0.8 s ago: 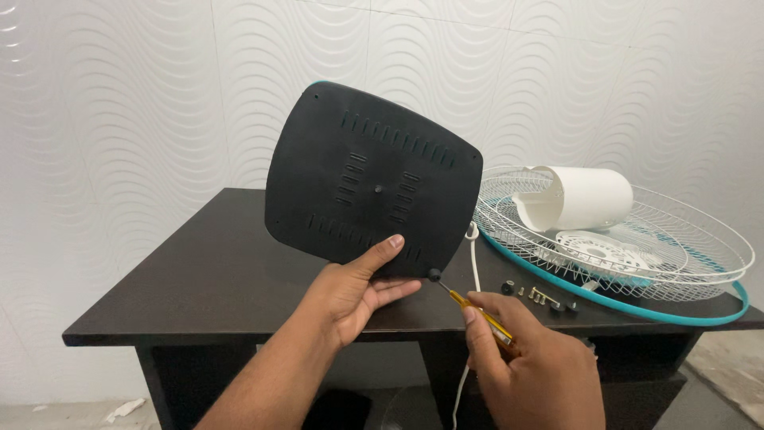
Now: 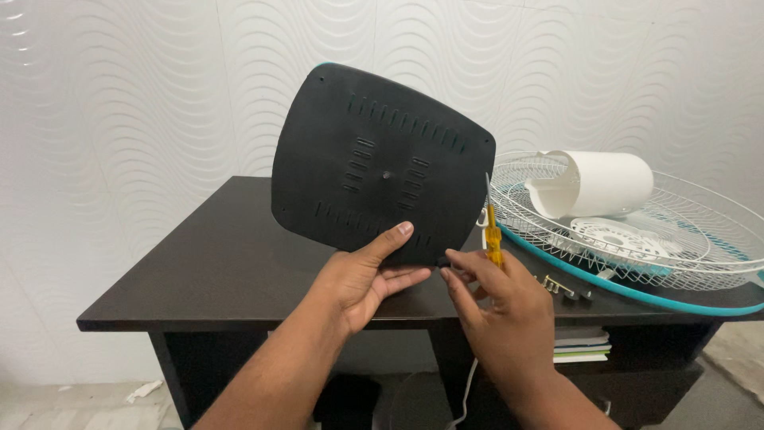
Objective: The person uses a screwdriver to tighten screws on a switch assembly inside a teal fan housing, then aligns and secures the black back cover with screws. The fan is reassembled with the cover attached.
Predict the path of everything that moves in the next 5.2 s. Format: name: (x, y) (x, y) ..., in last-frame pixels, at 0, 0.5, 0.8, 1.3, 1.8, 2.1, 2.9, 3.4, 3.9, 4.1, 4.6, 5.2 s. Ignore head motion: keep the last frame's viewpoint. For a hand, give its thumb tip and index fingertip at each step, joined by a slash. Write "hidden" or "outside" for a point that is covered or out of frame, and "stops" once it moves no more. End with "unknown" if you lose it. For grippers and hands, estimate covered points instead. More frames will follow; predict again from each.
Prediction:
fan base with black cover: (383, 170) (360, 170) (364, 171) (363, 177) stops
yellow screwdriver: (493, 233) (480, 217) (496, 213) (501, 213) (504, 209) (510, 217) (502, 285) (493, 281) (495, 280) (494, 279) stops
black rubber foot with screw: (443, 262) (429, 244) (440, 239) (446, 242) stops
left hand: (408, 227)/(404, 244) (416, 244)/(415, 245) (428, 243)/(431, 245) (431, 244)/(434, 249) (434, 243)/(432, 251) (437, 242)/(437, 247) stops
right hand: (444, 278)/(450, 253) (436, 250)/(442, 236) (445, 244)/(449, 234) (445, 250)/(454, 238) (443, 251)/(457, 242) (460, 253)/(462, 245) (494, 294)/(502, 266) (482, 292)/(490, 265) (485, 289)/(494, 264) (485, 288)/(494, 268) (489, 286)/(493, 267) (483, 270)/(489, 261)

